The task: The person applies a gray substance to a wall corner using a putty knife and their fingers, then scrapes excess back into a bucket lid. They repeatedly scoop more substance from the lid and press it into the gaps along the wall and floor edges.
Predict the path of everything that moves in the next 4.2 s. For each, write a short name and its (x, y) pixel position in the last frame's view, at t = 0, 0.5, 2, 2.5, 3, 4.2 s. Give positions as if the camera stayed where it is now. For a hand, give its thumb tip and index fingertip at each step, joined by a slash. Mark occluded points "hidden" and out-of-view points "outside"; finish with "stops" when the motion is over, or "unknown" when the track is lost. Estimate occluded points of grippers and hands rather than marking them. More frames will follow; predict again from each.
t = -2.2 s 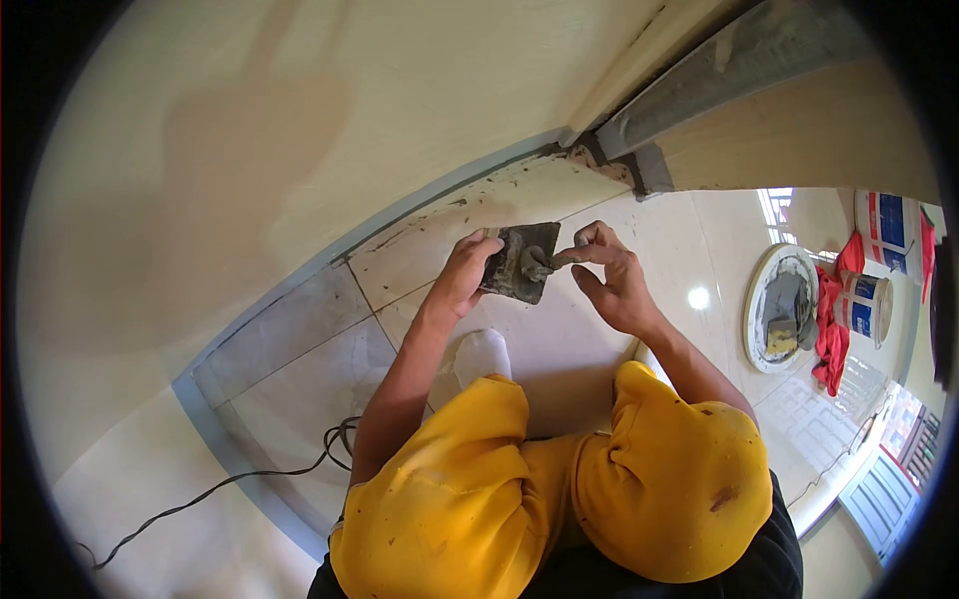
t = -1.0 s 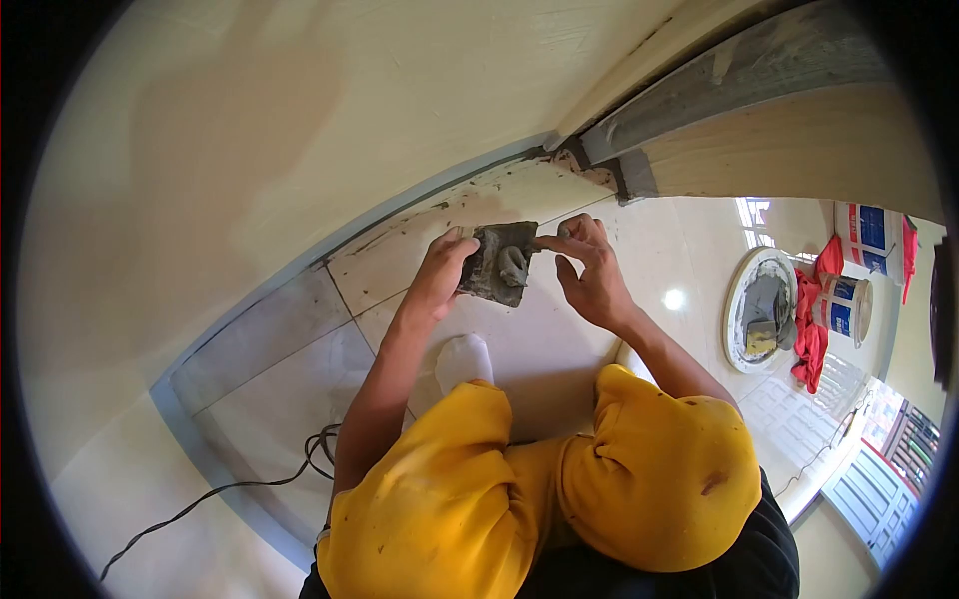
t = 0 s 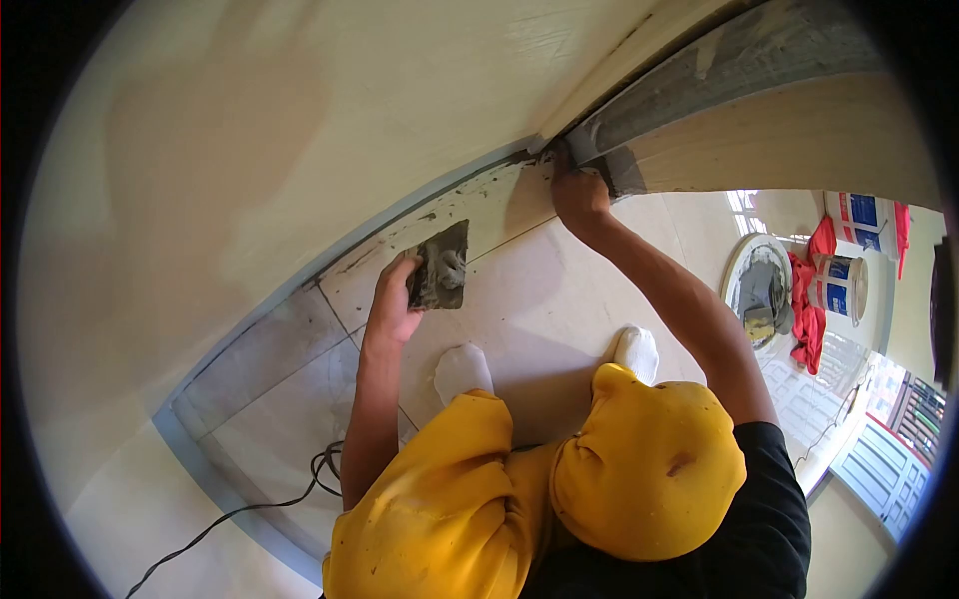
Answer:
metal putty knife: (437, 270) (439, 271) (446, 269) (480, 270) (519, 281) (483, 262)
left hand: (415, 251)/(432, 241) (417, 252)/(435, 243) (423, 254)/(441, 240) (454, 251)/(473, 248) (499, 263)/(512, 267) (468, 244)/(481, 245)
right hand: (565, 181)/(567, 139) (563, 177)/(564, 143) (585, 193)/(572, 143) (587, 256)/(566, 197) (600, 280)/(566, 246) (593, 201)/(575, 163)

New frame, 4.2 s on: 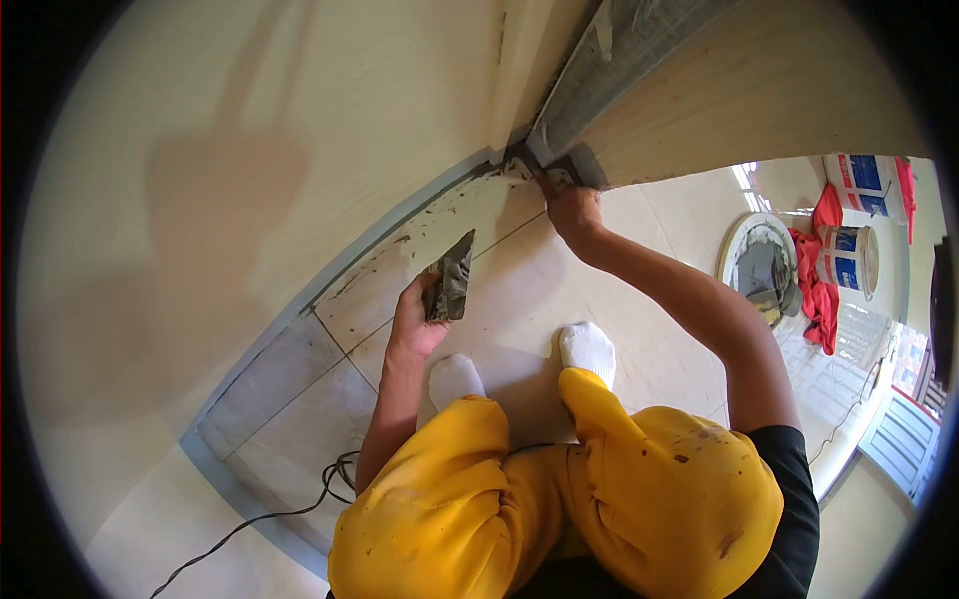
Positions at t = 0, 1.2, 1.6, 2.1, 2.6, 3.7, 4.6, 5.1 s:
metal putty knife: (448, 280) (488, 290) (478, 279) (468, 282) (466, 284) (453, 297) (424, 292) (424, 290)
left hand: (432, 265)/(444, 264) (467, 270)/(479, 259) (456, 271)/(466, 267) (445, 270)/(458, 269) (441, 273)/(455, 273) (431, 277)/(445, 266) (400, 283)/(413, 282) (401, 282)/(415, 280)
right hand: (566, 202)/(542, 166) (549, 275)/(522, 258) (561, 265)/(538, 243) (544, 211)/(547, 175) (523, 211)/(539, 181) (513, 283)/(479, 264) (520, 182)/(484, 165) (530, 189)/(498, 168)

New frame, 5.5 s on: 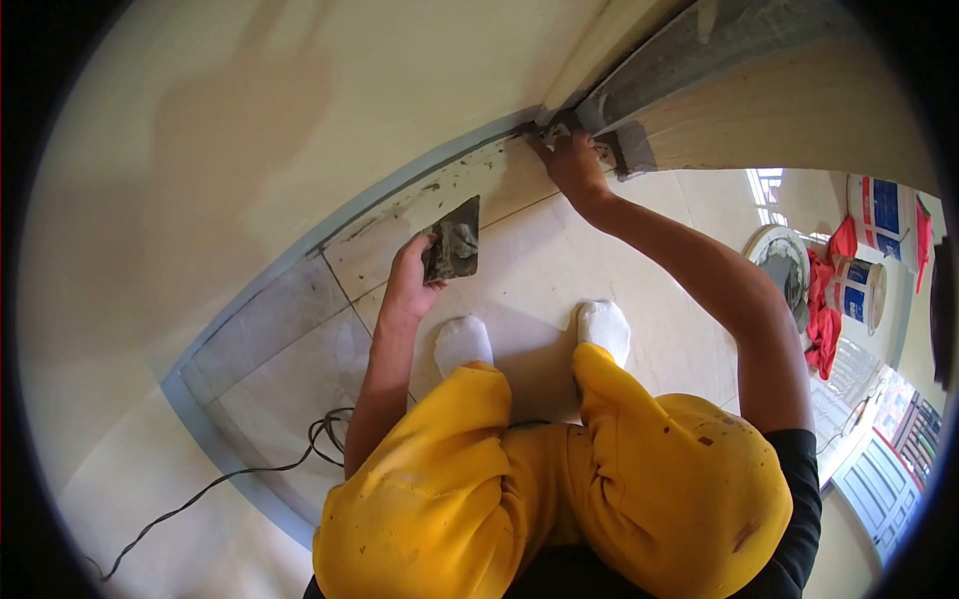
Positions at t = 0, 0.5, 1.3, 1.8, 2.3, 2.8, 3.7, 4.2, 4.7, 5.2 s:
metal putty knife: (451, 243) (451, 241) (471, 254) (458, 244) (442, 247) (428, 241) (412, 252) (420, 245) (412, 228) (422, 232)
left hand: (426, 230)/(441, 231) (428, 230)/(441, 230) (451, 230)/(464, 217) (445, 225)/(461, 222) (426, 224)/(442, 219) (412, 226)/(429, 210) (399, 235)/(413, 241) (405, 227)/(418, 231) (394, 209)/(409, 205) (409, 208)/(425, 199)
right hand: (565, 152)/(530, 133) (567, 182)/(544, 150) (540, 265)/(508, 226) (535, 278)/(502, 244) (619, 285)/(577, 238) (544, 167)/(563, 133) (547, 147)/(557, 123) (553, 198)/(555, 168) (497, 252)/(474, 223) (487, 254)/(453, 225)

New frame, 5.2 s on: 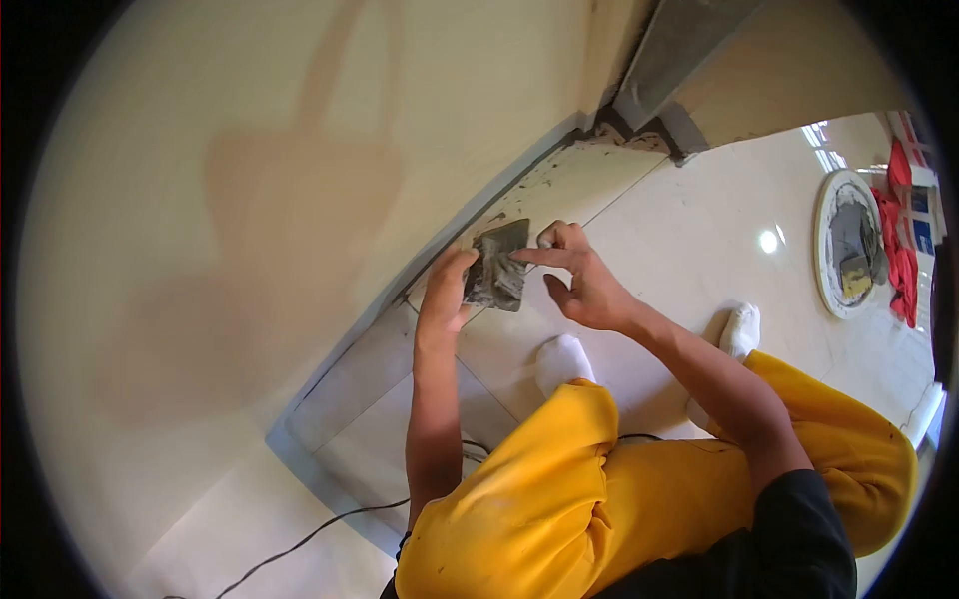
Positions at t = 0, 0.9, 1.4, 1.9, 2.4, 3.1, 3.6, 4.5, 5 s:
metal putty knife: (496, 267) (493, 268) (479, 270) (475, 274) (478, 273) (491, 270) (487, 273) (471, 276) (473, 276)
left hand: (478, 246)/(491, 234) (472, 252)/(484, 241) (460, 257)/(469, 247) (460, 261)/(470, 249) (463, 258)/(475, 248) (472, 255)/(484, 244) (461, 256)/(473, 246) (456, 264)/(464, 251) (457, 264)/(467, 252)
right hand: (564, 276)/(523, 255) (563, 259)/(533, 250) (558, 177)/(584, 146) (550, 150)/(580, 130) (563, 186)/(568, 157) (558, 296)/(519, 264) (556, 271)/(526, 238) (541, 163)/(587, 137) (552, 176)/(587, 144)

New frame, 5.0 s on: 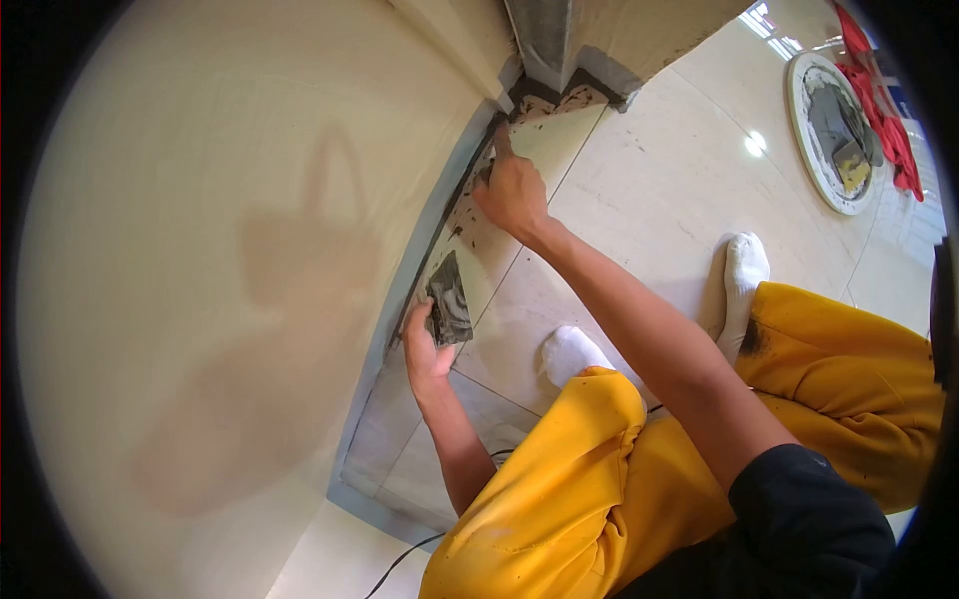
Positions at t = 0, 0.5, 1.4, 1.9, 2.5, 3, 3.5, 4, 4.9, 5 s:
metal putty knife: (447, 302) (449, 302) (449, 302) (454, 302) (483, 303) (560, 325) (624, 306) (628, 329) (671, 328) (677, 326)
white bucket lid with gray mortar: (832, 133) (832, 133) (832, 133) (832, 133) (832, 133) (832, 133) (832, 133) (832, 133) (810, 106) (810, 106)
left hand: (426, 297)/(434, 281) (430, 298)/(441, 286) (429, 296)/(438, 292) (432, 296)/(442, 293) (457, 301)/(468, 297) (524, 315)/(537, 303) (597, 301)/(599, 269) (609, 301)/(606, 266) (656, 303)/(624, 280) (663, 301)/(621, 277)
right hand: (488, 176)/(513, 128) (499, 248)/(470, 194) (494, 171)/(500, 128) (520, 144)/(523, 106) (526, 307)/(482, 280) (767, 298)/(732, 289) (831, 277)/(823, 254) (868, 206)/(881, 190) (855, 182)/(868, 181) (862, 183)/(869, 185)

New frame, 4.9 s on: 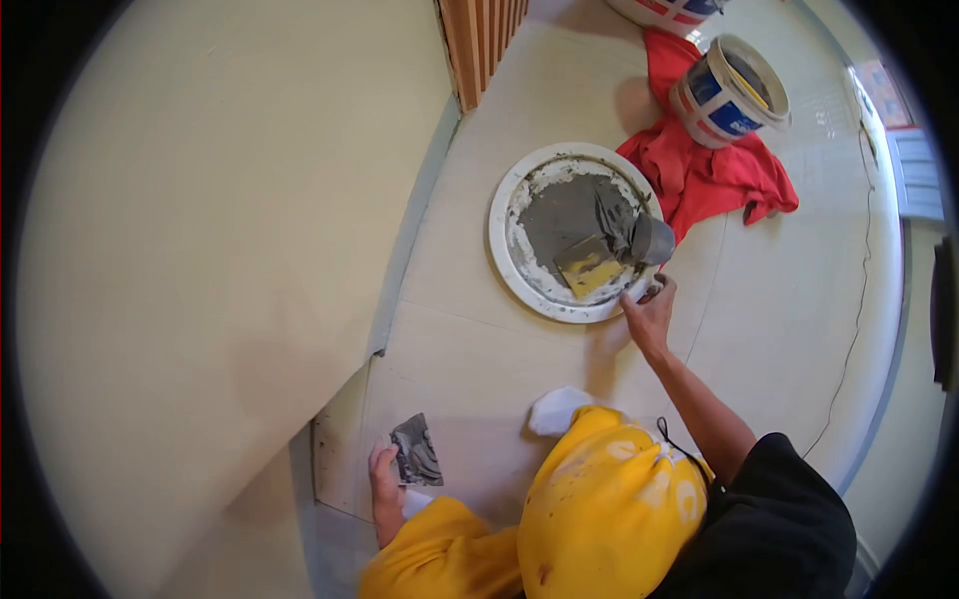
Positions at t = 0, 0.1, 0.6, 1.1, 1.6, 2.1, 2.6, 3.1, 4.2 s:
metal putty knife: (414, 452) (416, 451) (409, 453) (412, 457) (429, 474) (466, 475) (464, 458) (460, 466) (459, 488)
white bucket lid with gray mortar: (575, 232) (577, 231) (575, 228) (568, 236) (523, 277) (515, 274) stops
yellow plastic scraper: (589, 267) (589, 267) (589, 267) (589, 267) (589, 267) (589, 267) (574, 259) (437, 329) (392, 332)
left hand: (391, 446)/(391, 431) (391, 446)/(388, 430) (382, 460)/(375, 450) (383, 467)/(381, 461) (404, 482)/(407, 472) (448, 484)/(449, 469) (451, 464)/(450, 455) (447, 475)/(446, 462) (446, 497)/(445, 484)
right hand: (628, 290)/(661, 272) (639, 286)/(666, 273) (645, 268)/(642, 274) (632, 278)/(626, 274) (604, 266)/(600, 260) (586, 249)/(579, 232) (564, 283)/(562, 264) (417, 356)/(405, 345) (396, 354)/(374, 351)

